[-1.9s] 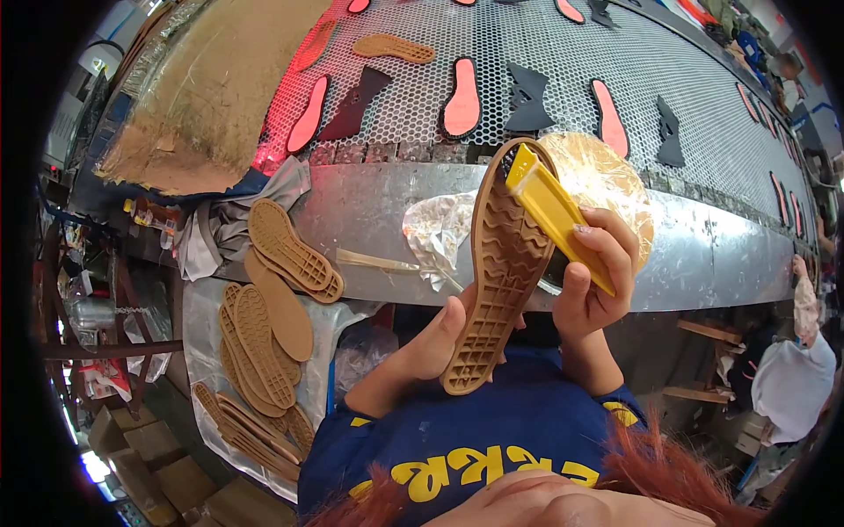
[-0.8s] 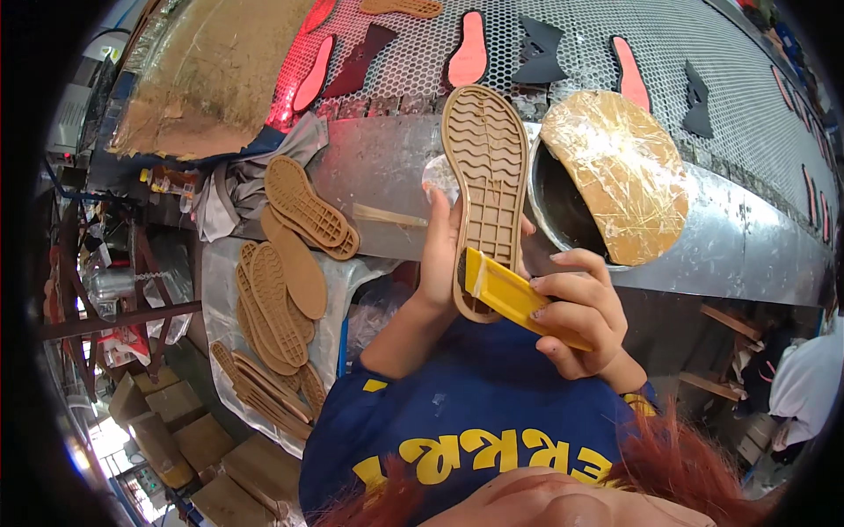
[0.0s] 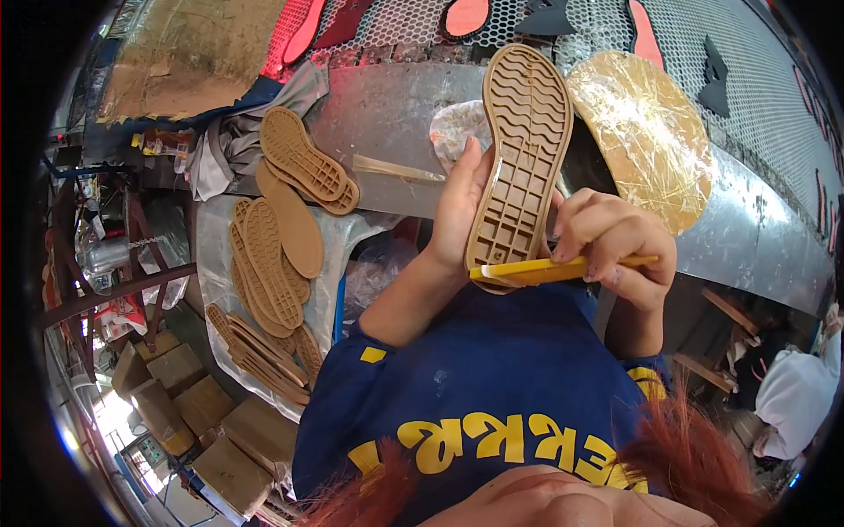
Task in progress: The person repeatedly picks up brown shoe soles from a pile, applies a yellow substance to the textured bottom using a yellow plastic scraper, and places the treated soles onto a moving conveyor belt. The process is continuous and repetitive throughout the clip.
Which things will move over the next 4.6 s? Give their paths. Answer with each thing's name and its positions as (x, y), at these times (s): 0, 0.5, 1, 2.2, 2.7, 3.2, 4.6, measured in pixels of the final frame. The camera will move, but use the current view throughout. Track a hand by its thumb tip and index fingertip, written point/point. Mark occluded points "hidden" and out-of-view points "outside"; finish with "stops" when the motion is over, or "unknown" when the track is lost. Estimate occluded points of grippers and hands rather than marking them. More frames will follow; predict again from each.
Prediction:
brown rubber shoe sole: (520, 169) (526, 170) (422, 156) (464, 216) (459, 209) (461, 214) (464, 207)
yellow plastic scraper brush: (557, 270) (581, 236) (601, 165) (562, 184) (507, 207) (468, 253) (539, 250)
left hand: (465, 135)/(537, 136) (473, 141)/(548, 150) (438, 197)/(447, 108) (492, 193)/(491, 131) (459, 150)/(464, 115) (535, 194)/(473, 111) (506, 237)/(524, 149)
right hand: (604, 276)/(593, 273) (638, 219)/(631, 208) (611, 186)/(609, 178) (562, 234)/(579, 203) (507, 276)/(530, 230) (493, 337)/(508, 278) (564, 340)/(600, 310)

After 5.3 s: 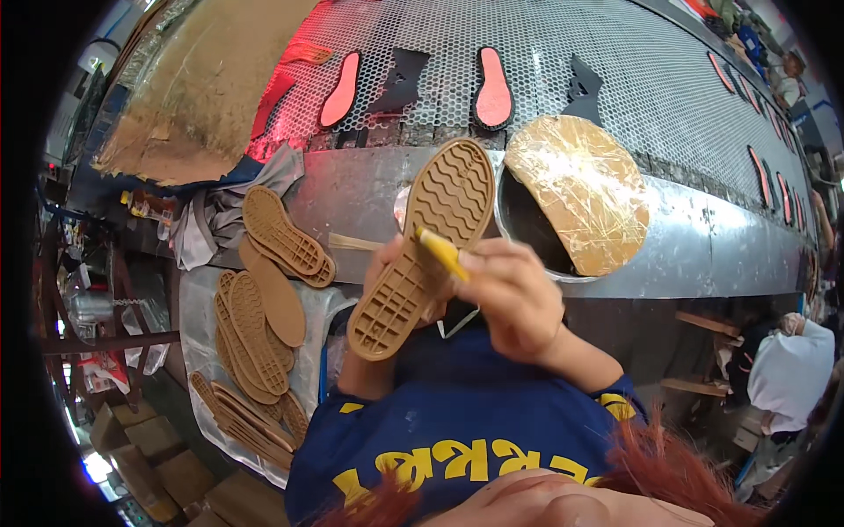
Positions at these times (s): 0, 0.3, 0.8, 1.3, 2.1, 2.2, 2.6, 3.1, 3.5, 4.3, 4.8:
brown rubber shoe sole: (425, 248) (428, 251) (432, 241) (443, 231) (344, 26) stops
yellow plastic scraper brush: (450, 257) (504, 206) (450, 262) (562, 212) (655, 217) (654, 211) (636, 229) (618, 244) (620, 250) (614, 229) (592, 231)
metal glue bowl with taped cardboard cover: (572, 199) (572, 199) (572, 199) (572, 199) (572, 199) (572, 199) (575, 191) (588, 191) stops
thin beige strip bundle: (363, 244) (363, 244) (363, 244) (363, 244) (363, 244) (363, 244) (363, 244) (363, 244) (473, 285) hidden hidden
left hand: (391, 232)/(454, 228) (399, 228)/(467, 223) (411, 210)/(472, 197) (421, 204)/(472, 191) (450, 235)/(433, 209) (463, 262)/(445, 224) (500, 236)/(478, 187) (474, 302)/(483, 286) (467, 286)/(471, 281) (252, 243)/(231, 234) (313, 242)/(283, 250)
right hand: (488, 271)/(481, 254) (516, 235)/(510, 221) (485, 287)/(473, 279) (594, 227)/(599, 210) (676, 244)/(682, 232) (670, 232)/(678, 221) (654, 251)/(660, 238) (636, 273)/(645, 259) (643, 279)/(653, 264) (646, 249)/(647, 235) (612, 250)/(614, 236)

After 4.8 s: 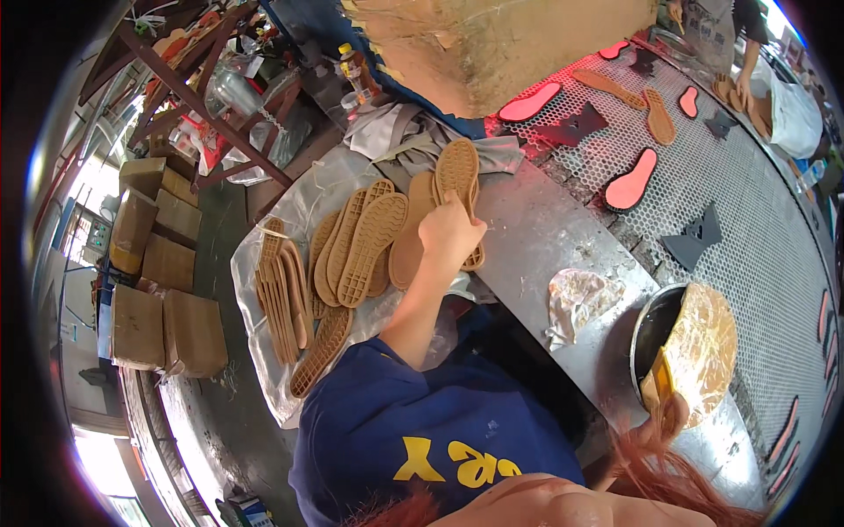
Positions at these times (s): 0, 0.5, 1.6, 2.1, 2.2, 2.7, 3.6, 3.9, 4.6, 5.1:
brown rubber shoe sole: (458, 188) (476, 179) (565, 239) (612, 312) (618, 326) (631, 346) (616, 312) (616, 317) (613, 340) (617, 319)
yellow plastic scraper brush: (663, 383) (656, 358) (653, 358) (692, 365) (685, 360) (682, 351) (585, 383) (583, 388) (598, 385) (686, 351)
left hand: (478, 222)/(449, 206) (452, 191)/(429, 171) (545, 313)/(578, 270) (568, 323)/(595, 327) (572, 335)/(600, 342) (584, 361)/(608, 365) (570, 291)/(611, 327) (576, 283)/(616, 321) (582, 280)/(615, 325) (585, 291)/(612, 320)
right hand: (663, 407)/(673, 398) (650, 381)/(657, 373) (654, 370)/(660, 364) (690, 410)/(702, 388) (672, 410)/(688, 386) (652, 386)/(677, 367) (573, 415)/(592, 406) (574, 425)/(592, 413) (635, 398)/(623, 402) (700, 387)/(697, 379)

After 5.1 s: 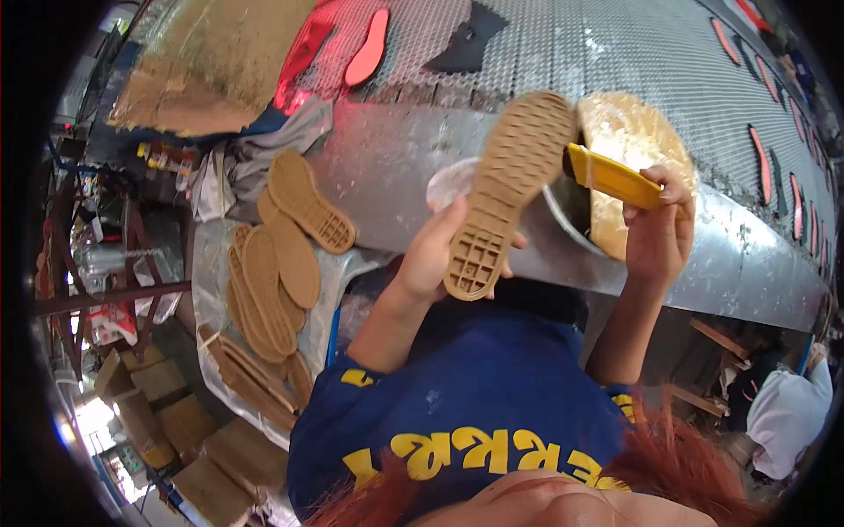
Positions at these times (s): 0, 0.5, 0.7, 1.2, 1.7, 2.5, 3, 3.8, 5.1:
brown rubber shoe sole: (505, 195) (393, 217) (396, 245) (405, 260) (427, 263) (454, 243) (469, 248) (467, 244) (470, 230)
yellow plastic scraper brush: (615, 178) (579, 202) (599, 200) (557, 234) (497, 277) (466, 292) (450, 309) (443, 307) (521, 144)
left hand: (444, 192)/(504, 196) (478, 248)/(429, 174) (470, 262)/(423, 181) (482, 265)/(432, 210) (497, 275)/(442, 206) (522, 241)/(474, 176) (537, 266)/(506, 194) (533, 265)/(505, 194) (388, 207)/(501, 196)
right hand: (661, 209)/(650, 203) (596, 208)/(589, 201) (634, 206)/(624, 191) (583, 271)/(583, 243) (506, 334)/(521, 284) (473, 369)/(490, 308) (469, 387)/(482, 329) (484, 369)/(496, 338) (554, 208)/(554, 186)

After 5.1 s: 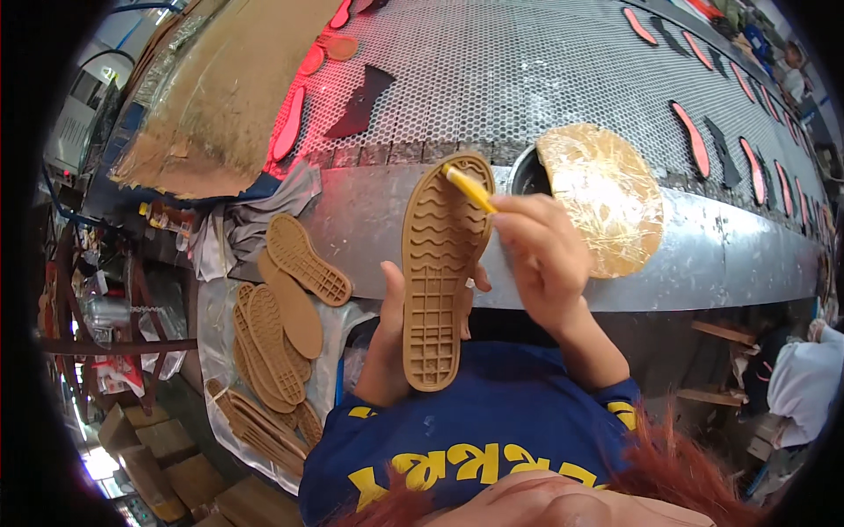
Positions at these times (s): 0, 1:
brown rubber shoe sole: (442, 270) (427, 223)
yellow plastic scraper brush: (472, 191) (436, 306)
left hand: (371, 257)/(467, 237) (369, 214)/(436, 208)
right hand: (509, 241)/(502, 222) (470, 332)/(453, 325)

